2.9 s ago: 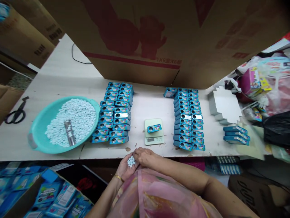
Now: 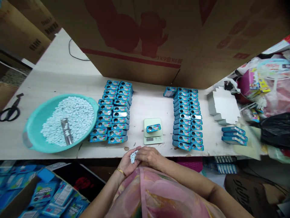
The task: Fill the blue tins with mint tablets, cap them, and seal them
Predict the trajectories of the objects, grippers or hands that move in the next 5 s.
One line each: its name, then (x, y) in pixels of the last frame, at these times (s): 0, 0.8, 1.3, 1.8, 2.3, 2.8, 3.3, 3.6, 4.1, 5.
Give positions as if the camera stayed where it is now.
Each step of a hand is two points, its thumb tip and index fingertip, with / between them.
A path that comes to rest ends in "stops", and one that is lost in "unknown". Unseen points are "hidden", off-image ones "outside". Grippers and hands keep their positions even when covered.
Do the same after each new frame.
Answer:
blue mint tin: (153, 128) (138, 137) (137, 90) stops
blue mint tin: (170, 92) (170, 92) (170, 92) (168, 93) (152, 128) stops
handful of mint tablets: (134, 157) (114, 168) (113, 169) (112, 169) (132, 153) (132, 162) (137, 152) (135, 151) (132, 158) (136, 151)
left hand: (137, 149)/(139, 147) (115, 162)/(117, 157) unknown
right hand: (139, 160)/(136, 159) (142, 140)/(138, 133) (139, 88)/(136, 84) (172, 93)/(171, 90) (154, 132)/(151, 124) (138, 159)/(137, 158) (146, 143)/(144, 141) (151, 129)/(149, 128) (168, 132)/(164, 130) (143, 150)/(139, 144)

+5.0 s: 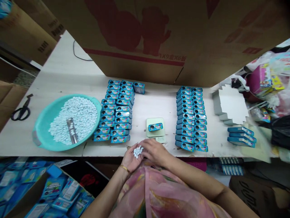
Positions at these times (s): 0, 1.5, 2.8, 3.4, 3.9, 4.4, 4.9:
handful of mint tablets: (138, 151) (136, 158) (127, 158) (129, 156) (132, 161) (135, 159) (137, 152)
left hand: (138, 145)/(142, 141) (138, 151)/(142, 147) (127, 152)/(131, 147) (130, 150)/(135, 145) (135, 151)/(139, 148) (137, 152)/(138, 151) (138, 145)/(144, 142)
right hand: (145, 150)/(141, 144) (142, 160)/(141, 157) (166, 106)/(165, 105) (156, 125)/(154, 125) (137, 161)/(134, 159) (140, 158)/(139, 155) (153, 133)/(149, 132)

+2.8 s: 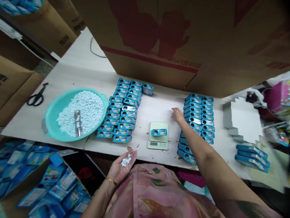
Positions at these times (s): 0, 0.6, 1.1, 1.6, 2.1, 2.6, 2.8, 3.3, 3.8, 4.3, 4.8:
blue mint tin: (159, 132) (159, 132) (159, 132) (159, 132) (159, 132) (159, 132) (159, 132) (159, 132) (159, 132) (157, 132) (146, 93)
handful of mint tablets: (126, 160) (129, 159) (131, 164) (134, 164) (138, 157) (133, 166) (133, 166) (134, 163) (128, 162) (126, 159) (121, 159)
left hand: (127, 155)/(131, 149) (131, 153)/(136, 148) (135, 155)/(140, 152) (137, 157)/(139, 155) (140, 150)/(146, 146) (137, 156)/(144, 152) (138, 157)/(143, 155) (137, 155)/(144, 153) (130, 155)/(132, 153) (127, 154)/(129, 152) (123, 156)/(124, 152)
right hand: (172, 112)/(171, 111) (161, 132)/(158, 131) (136, 166)/(134, 163) (139, 163)/(138, 160) (157, 139)/(153, 137) (138, 169)/(137, 167) (138, 168)/(137, 167) (156, 134)/(153, 133) (177, 132)/(173, 130) (163, 135)/(160, 127) (154, 98)/(152, 91)

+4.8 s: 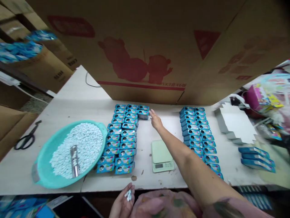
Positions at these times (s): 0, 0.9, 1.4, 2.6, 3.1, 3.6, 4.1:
blue mint tin: hidden (196, 179) (167, 158) stops
handful of mint tablets: (128, 195) (148, 185) (146, 185) (150, 183) hidden hidden hidden
left hand: (130, 190)/(130, 185) (149, 179)/(150, 177) (145, 178)/(149, 174) (151, 174)/(155, 170) (149, 178)/(157, 175) (143, 179)/(150, 177) (87, 174)/(89, 170)
right hand: (152, 118)/(148, 112) (195, 181)/(191, 180) (156, 179)/(152, 175) (164, 160)/(160, 158) (151, 194)/(147, 191) (158, 177)/(157, 176) (174, 158)/(170, 157)

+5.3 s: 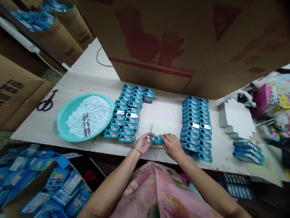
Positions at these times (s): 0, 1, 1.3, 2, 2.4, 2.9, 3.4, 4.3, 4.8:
blue mint tin: (157, 140) (161, 133) (161, 133) (161, 133) (155, 136) (158, 135) (163, 133) (163, 133) (157, 137)
handful of mint tablets: (148, 139) (139, 148) (139, 147) (141, 146) (146, 139) (147, 138) (143, 144) (141, 147) (147, 139)
left hand: (149, 134)/(151, 133) (139, 144)/(141, 141) (138, 142)/(141, 141) (140, 142)/(143, 140) (144, 133)/(147, 133) (147, 133)/(150, 132) (142, 139)/(145, 138) (141, 142)/(144, 141) (146, 133)/(149, 133)
right hand: (162, 144)/(159, 137) (172, 136)/(176, 126) (170, 139)/(173, 128) (163, 137)/(164, 129) (160, 141)/(155, 132) (164, 140)/(159, 132) (165, 138)/(166, 129) (168, 140)/(170, 129) (163, 142)/(159, 134)

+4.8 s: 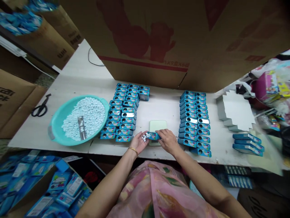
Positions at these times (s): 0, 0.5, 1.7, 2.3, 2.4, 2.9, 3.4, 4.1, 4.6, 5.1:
blue mint tin: (153, 136) (158, 130) (159, 131) (160, 130) (160, 130) (159, 131) (150, 117) (144, 99) stops
blue mint tin: (187, 142) (187, 142) (187, 142) (187, 142) (187, 142) (187, 142) (187, 142) (186, 142) (161, 134) (161, 133)
handful of mint tablets: (144, 138) (141, 139) (136, 148) (147, 144) (148, 143) (143, 144) (129, 148) (136, 147) (142, 149) (138, 157)
left hand: (142, 132)/(146, 131) (141, 135)/(143, 134) (136, 145)/(137, 142) (148, 141)/(149, 137) (149, 140)/(150, 136) (143, 141)/(144, 138) (130, 147)/(130, 141) (137, 145)/(138, 140) (142, 146)/(144, 142) (138, 151)/(141, 146)
right hand: (159, 140)/(155, 132) (162, 134)/(161, 128) (159, 134)/(156, 131) (152, 142)/(150, 138) (152, 141)/(150, 139) (157, 136)/(153, 134) (153, 120)/(151, 114) (188, 145)/(187, 141) (165, 137)/(162, 137) (140, 158)/(137, 154)

